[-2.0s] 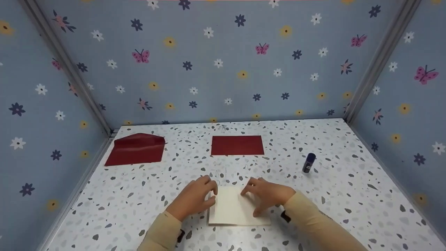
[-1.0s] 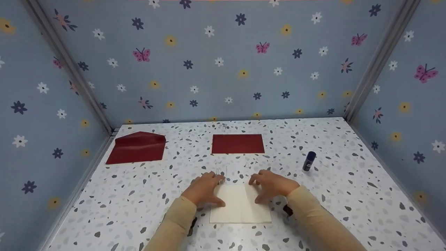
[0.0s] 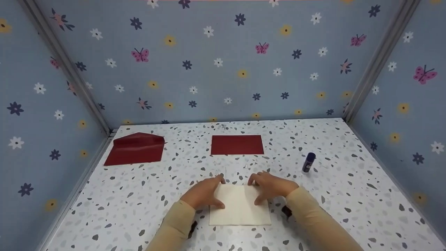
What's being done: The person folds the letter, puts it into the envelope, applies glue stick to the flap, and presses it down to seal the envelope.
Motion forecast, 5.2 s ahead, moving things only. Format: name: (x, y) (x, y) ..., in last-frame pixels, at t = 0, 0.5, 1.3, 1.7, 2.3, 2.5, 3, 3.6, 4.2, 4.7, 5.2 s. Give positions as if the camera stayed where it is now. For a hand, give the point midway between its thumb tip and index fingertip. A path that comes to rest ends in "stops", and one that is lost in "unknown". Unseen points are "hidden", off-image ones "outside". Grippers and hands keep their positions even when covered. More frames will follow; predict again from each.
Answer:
cream paper letter: (240, 205) (240, 205) (242, 203) (243, 198) (240, 173) (239, 172) (240, 169) (240, 169) (240, 181) (241, 181) (241, 172)
left hand: (221, 191) (218, 184) (220, 183) (219, 179) (223, 183) (227, 183) (220, 170) (217, 162) (215, 166) (219, 163) (230, 179)
right hand: (246, 191) (245, 189) (236, 183) (239, 177) (246, 157) (246, 156) (249, 159) (249, 158) (249, 165) (248, 164) (249, 157)

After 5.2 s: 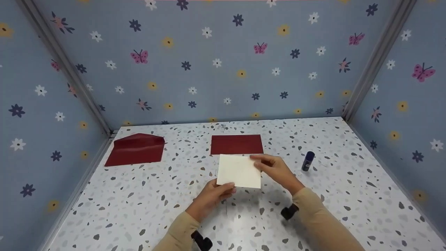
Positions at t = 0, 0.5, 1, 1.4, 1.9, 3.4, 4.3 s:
red envelope with open flap: (136, 151) (136, 151) (136, 151) (136, 151) (136, 151) (136, 151) (145, 162)
left hand: (229, 179) (226, 170) (222, 163) (222, 165) (216, 172) (156, 158) (168, 165)
right hand: (248, 157) (245, 162) (241, 165) (243, 164) (241, 165) (247, 165) (249, 166)

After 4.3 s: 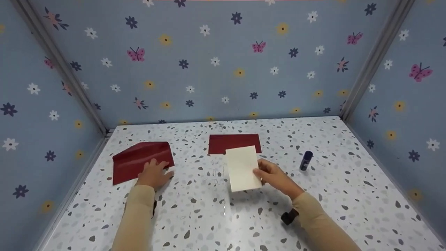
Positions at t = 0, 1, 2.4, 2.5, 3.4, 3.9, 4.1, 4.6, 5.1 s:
cream paper letter: (243, 168) (247, 166) (253, 160) (254, 160) (258, 159) (256, 158) (256, 159) (261, 156) (262, 153)
red envelope with open flap: (142, 162) (182, 170) (230, 175) (232, 177) (244, 191) (243, 191) (243, 191) (243, 190) (245, 181)
left hand: (166, 165) (204, 178) (247, 195) (247, 196) (235, 198) (231, 182) (232, 179) (230, 180) (229, 172)
right hand: (247, 166) (250, 160) (256, 156) (257, 155) (260, 154) stops

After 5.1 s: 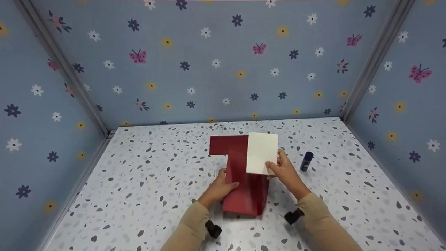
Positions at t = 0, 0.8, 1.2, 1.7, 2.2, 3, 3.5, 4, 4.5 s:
cream paper letter: (262, 153) (263, 153) (264, 151) (257, 156) (254, 163) (251, 164) hidden hidden hidden
red envelope with open flap: (245, 181) (239, 169) (239, 167) (239, 167) (239, 169) (241, 169) (242, 169) (239, 165) (231, 157)
left hand: (229, 173) (221, 164) (222, 162) (222, 161) (223, 162) (224, 162) (226, 163) (223, 161) (217, 159)
right hand: (262, 154) (260, 155) (261, 153) (258, 157) (251, 160) (247, 160) (245, 160) (249, 161) (248, 169)

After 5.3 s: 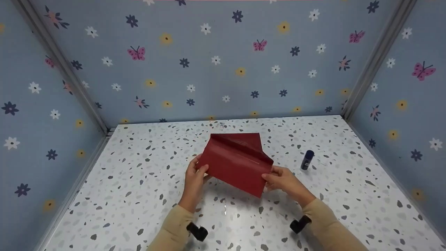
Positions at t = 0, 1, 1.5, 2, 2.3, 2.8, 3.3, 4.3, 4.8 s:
red envelope with open flap: (236, 165) (241, 177) stops
dark blue glue stick cap: (310, 153) (310, 153) (310, 153) (310, 153) (310, 153) (310, 153) (310, 153) (308, 149) (295, 155)
left hand: (199, 156) (207, 183) (208, 185) (213, 185) (219, 189) (220, 190) (219, 191) (221, 190) (222, 185)
right hand: (257, 172) (264, 174) (262, 173) (261, 174) (262, 174) (272, 159) (298, 148) (299, 149) (288, 156)

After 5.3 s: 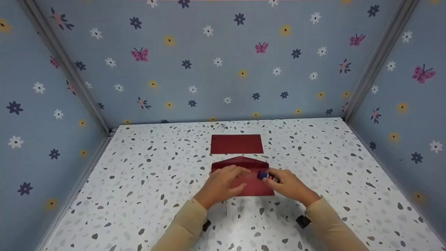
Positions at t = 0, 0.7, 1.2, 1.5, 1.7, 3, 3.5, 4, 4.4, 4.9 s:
glue stick: (270, 177) (261, 182) (259, 184) (262, 182) (262, 182) (259, 177) (247, 176) (241, 174) (240, 169) (239, 169)
dark blue glue stick cap: (262, 175) (249, 181) (234, 179) (197, 178) (186, 183) hidden (183, 187) stops
left hand: (242, 176) (247, 178) (230, 177) (197, 176) (187, 179) (214, 180) (237, 173) (233, 168) (230, 163) (230, 162)
right hand: (259, 177) (248, 182) (249, 186) (252, 183) (253, 183) (250, 176) (241, 175) (241, 176) (245, 174) (244, 173)

